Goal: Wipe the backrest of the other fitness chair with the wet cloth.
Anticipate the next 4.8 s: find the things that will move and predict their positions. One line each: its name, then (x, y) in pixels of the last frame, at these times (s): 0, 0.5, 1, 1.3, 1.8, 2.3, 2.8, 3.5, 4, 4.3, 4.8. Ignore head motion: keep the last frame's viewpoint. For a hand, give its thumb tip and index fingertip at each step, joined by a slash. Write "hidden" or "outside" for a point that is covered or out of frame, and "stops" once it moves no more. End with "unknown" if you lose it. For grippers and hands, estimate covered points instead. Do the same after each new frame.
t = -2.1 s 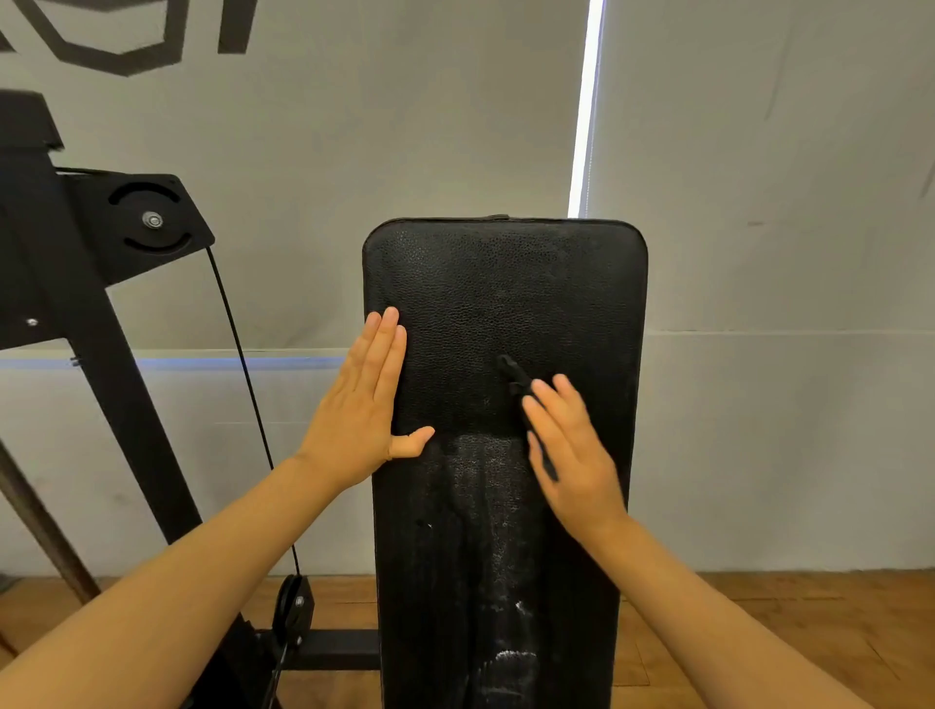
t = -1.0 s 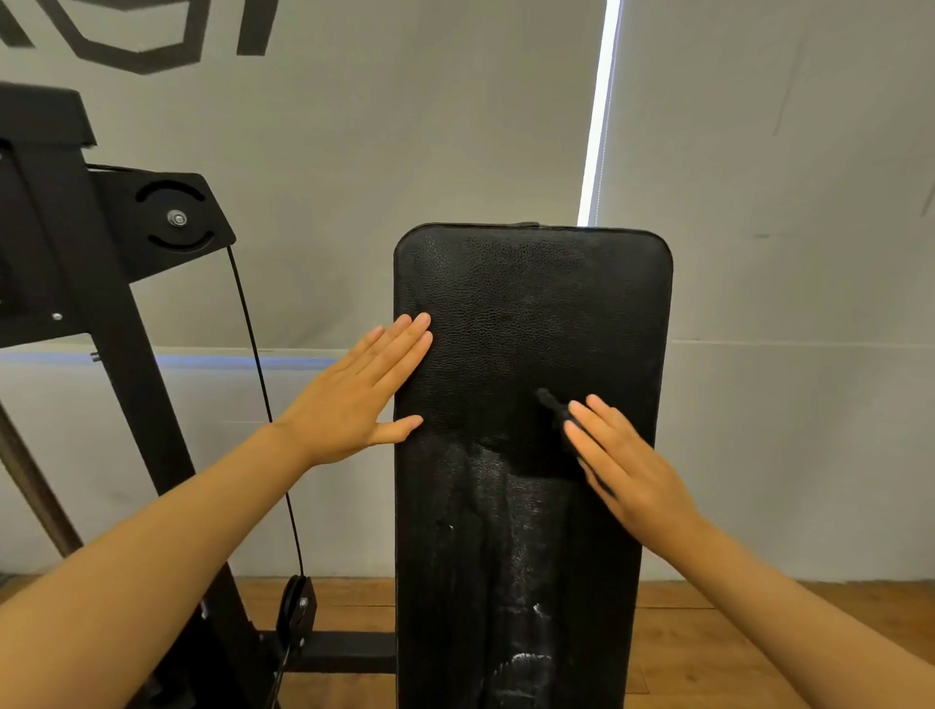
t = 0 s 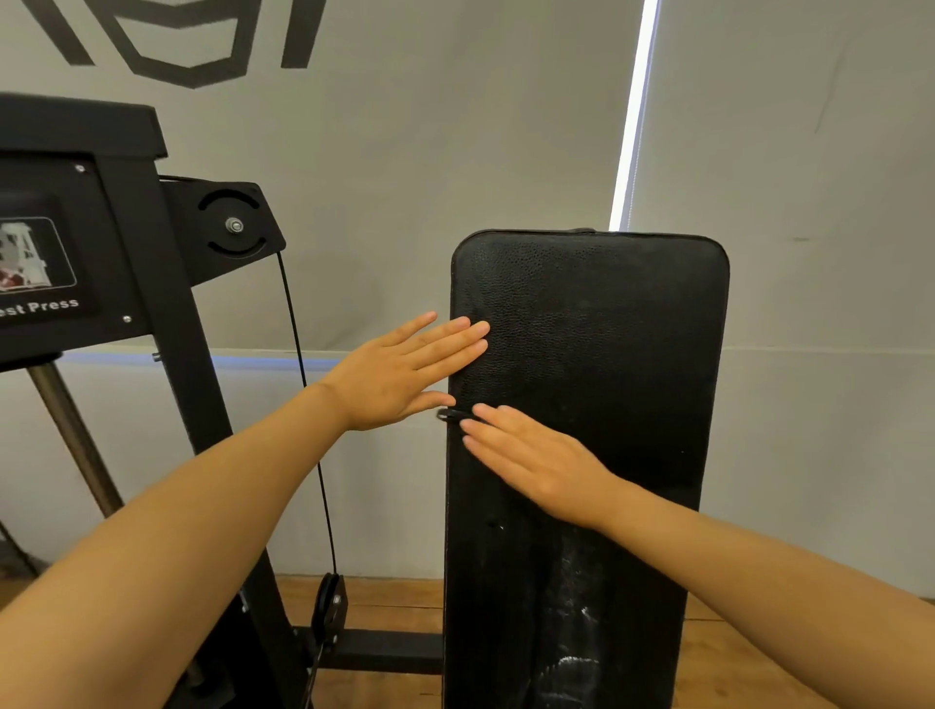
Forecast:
small black and blue cloth: (467, 422) (495, 455) (475, 466) (441, 443) (433, 474) (486, 495) (537, 509) (572, 495) (621, 490) (597, 479) (667, 477)
left hand: (457, 387)/(480, 331) (459, 391)/(480, 334) (461, 389)/(484, 334) (461, 387)/(484, 332) (483, 400)/(487, 335) (492, 411)/(489, 336) (500, 408)/(489, 336) (509, 403)/(486, 334) (511, 403)/(484, 334) (515, 399)/(482, 333) (521, 399)/(484, 338)
right hand: (499, 450)/(469, 426) (540, 469)/(507, 445) (526, 476)/(487, 451) (468, 474)/(438, 447) (466, 499)/(432, 479) (539, 511)/(498, 490) (591, 515)/(548, 493) (626, 507)/(585, 484) (683, 498)/(632, 477) (638, 504)/(604, 478) (667, 496)/(679, 456)

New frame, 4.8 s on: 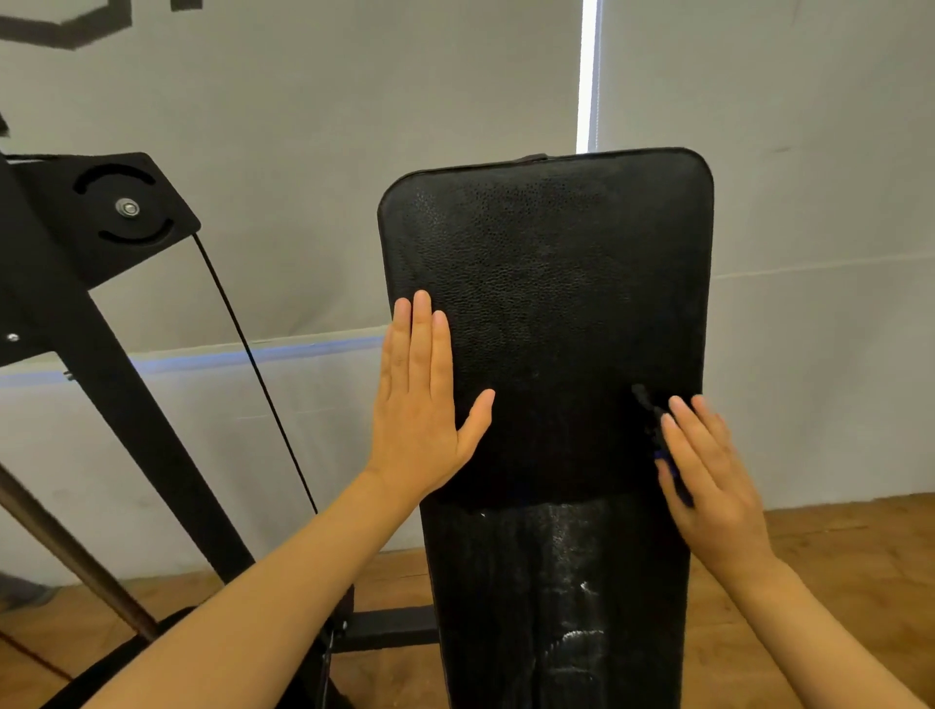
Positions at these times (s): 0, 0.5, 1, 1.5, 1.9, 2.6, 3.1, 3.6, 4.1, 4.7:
small black and blue cloth: (659, 436) (674, 441) (659, 436) (640, 478) (636, 464) (628, 483) (602, 480) (519, 481) (524, 476) (533, 477)
left hand: (485, 372)/(432, 307) (491, 372)/(433, 307) (489, 382)/(438, 322) (476, 390)/(438, 336) (475, 391)/(439, 335) (474, 392)/(440, 335) (476, 393)/(445, 337) (476, 394)/(445, 334) (467, 412)/(449, 340) (458, 412)/(452, 345)
right hand: (661, 456)/(670, 410) (665, 459)/(683, 422) (658, 446)/(676, 391) (642, 491)/(640, 459) (653, 493)/(636, 468) (648, 496)/(624, 473) (633, 508)/(602, 483) (551, 520)/(515, 499) (551, 518)/(515, 497) (565, 523)/(530, 496)

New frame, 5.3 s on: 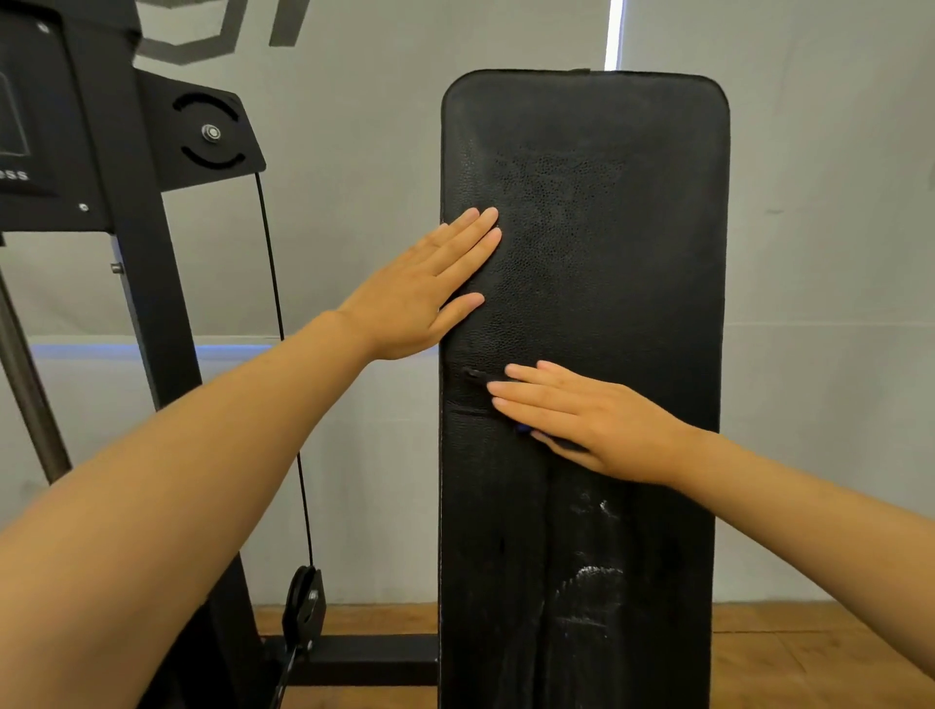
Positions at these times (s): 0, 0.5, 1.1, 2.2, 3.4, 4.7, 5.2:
small black and blue cloth: (497, 396) (423, 378) (423, 429) (540, 436) (661, 424) (657, 457) (668, 441)
left hand: (480, 288)/(491, 226) (484, 288)/(495, 226) (497, 295)/(493, 226) (509, 294)/(492, 224) stops
right hand: (536, 425)/(496, 390) (438, 421)/(412, 386) (479, 457)/(432, 438) (582, 476)/(548, 437) (683, 457)/(668, 411) (655, 477)/(660, 429) (663, 463)/(679, 413)

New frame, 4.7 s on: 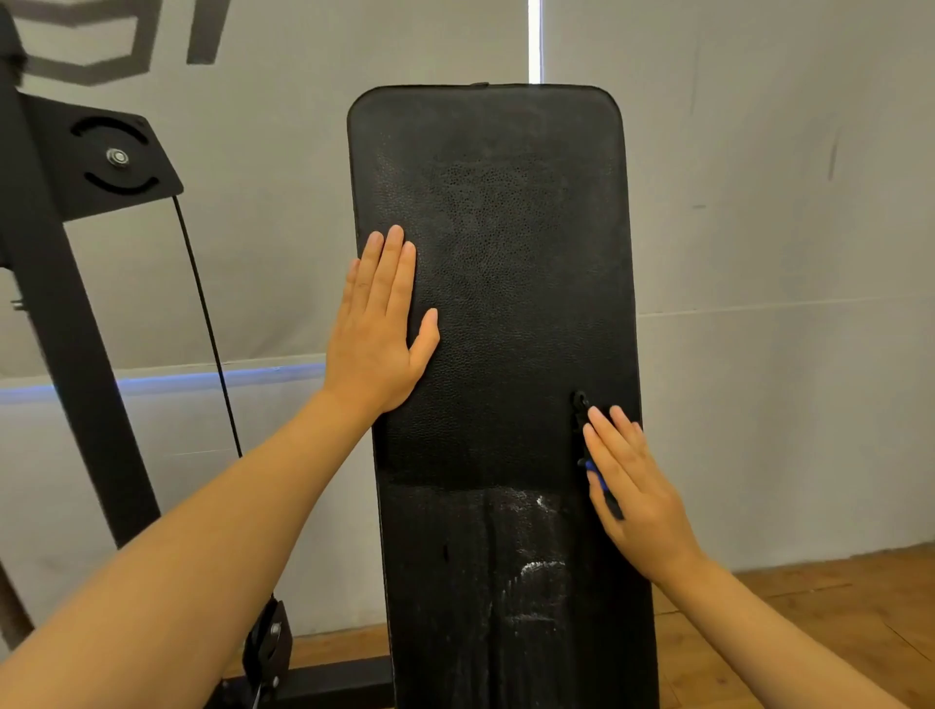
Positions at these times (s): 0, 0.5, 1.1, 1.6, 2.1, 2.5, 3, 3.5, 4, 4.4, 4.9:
small black and blue cloth: (587, 449) (597, 432) (601, 476) (607, 474) (608, 473) (606, 469) (599, 485) (607, 474) (544, 476) (514, 489) (510, 488)
left hand: (428, 305)/(403, 241) (430, 308)/(405, 254) (449, 400)/(450, 344) (439, 401)/(448, 348) (430, 397)/(446, 351) (454, 416)/(449, 360) (454, 481)/(436, 415) (455, 494)/(435, 411) (440, 465)/(428, 412) (441, 562)/(409, 458) (432, 583)/(399, 459)
right hand: (588, 468)/(588, 421) (594, 454)/(604, 404) (596, 492)/(604, 448) (602, 489)/(611, 449) (604, 487)/(615, 450) (606, 489)/(615, 444) (596, 508)/(608, 465) (605, 498)/(606, 452) (557, 497)/(544, 447) (519, 510)/(506, 457) (524, 510)/(511, 458)

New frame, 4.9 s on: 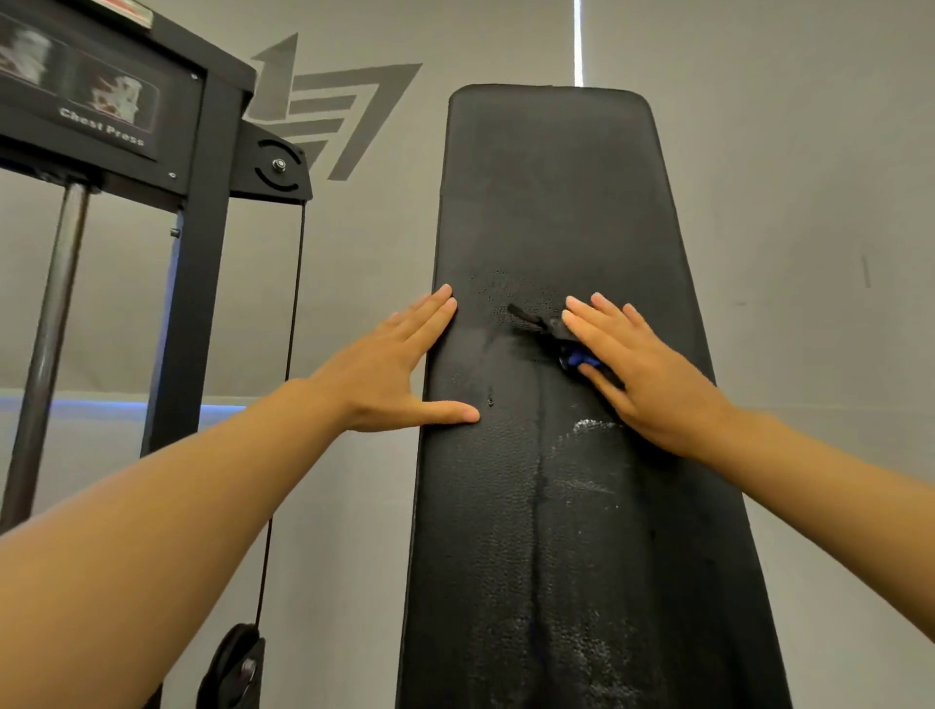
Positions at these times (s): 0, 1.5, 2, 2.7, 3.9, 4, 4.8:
small black and blue cloth: (562, 342) (419, 389) (501, 380) (551, 361) (632, 372) (624, 389) (654, 405)
left hand: (475, 412)/(456, 294) (445, 443)/(457, 285) (471, 445)/(455, 294) (503, 444)/(455, 297) (510, 442)/(465, 318) (515, 437)/(463, 326) (502, 444)/(480, 344)
right hand: (577, 362)/(564, 312) (446, 417)/(422, 383) (534, 399)/(509, 361) (570, 391)/(552, 355) (650, 407)/(636, 365) (617, 407)/(618, 365) (674, 446)/(659, 405)

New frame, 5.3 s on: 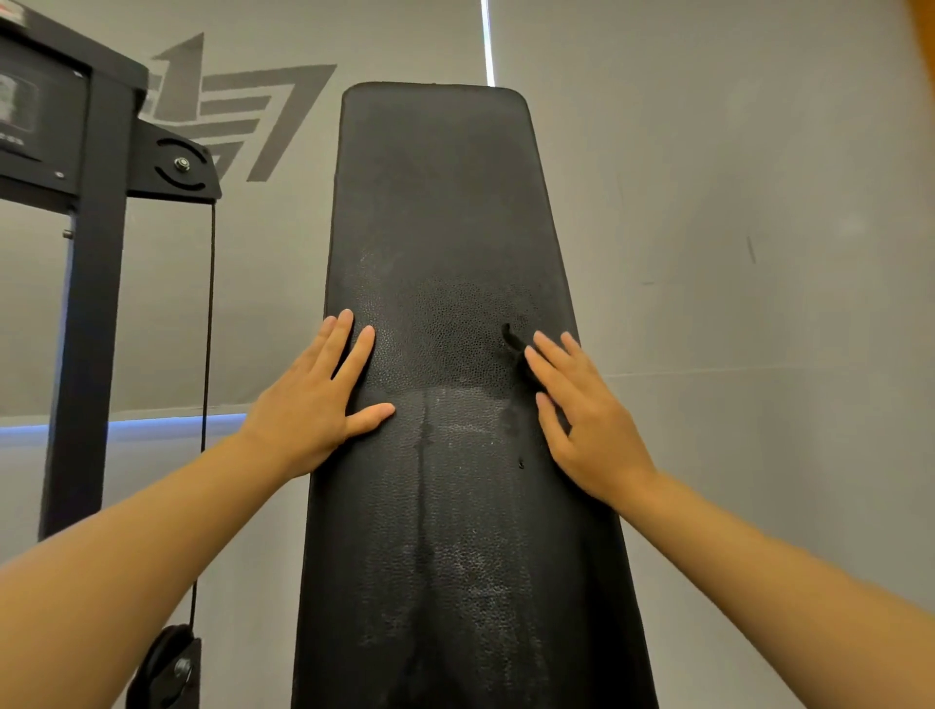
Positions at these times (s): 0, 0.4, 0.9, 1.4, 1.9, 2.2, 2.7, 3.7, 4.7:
small black and blue cloth: (522, 355) (443, 349) (463, 370) (460, 379) (376, 393) (354, 391) (339, 380) (326, 435) (447, 427)
left hand: (388, 405)/(363, 323) (395, 411)/(366, 320) (387, 428)/(373, 326) (384, 451)/(367, 324) (363, 460)/(356, 321) (347, 471)/(355, 322) (334, 473)/(353, 320) (336, 485)/(351, 321) (364, 493)/(351, 329)
right hand: (541, 394)/(529, 351) (464, 383)/(448, 348) (495, 402)/(471, 374) (490, 409)/(465, 378) (414, 422)/(392, 392) (387, 425)/(369, 388) (382, 410)/(363, 375) (379, 458)/(355, 430) (482, 453)/(458, 419)

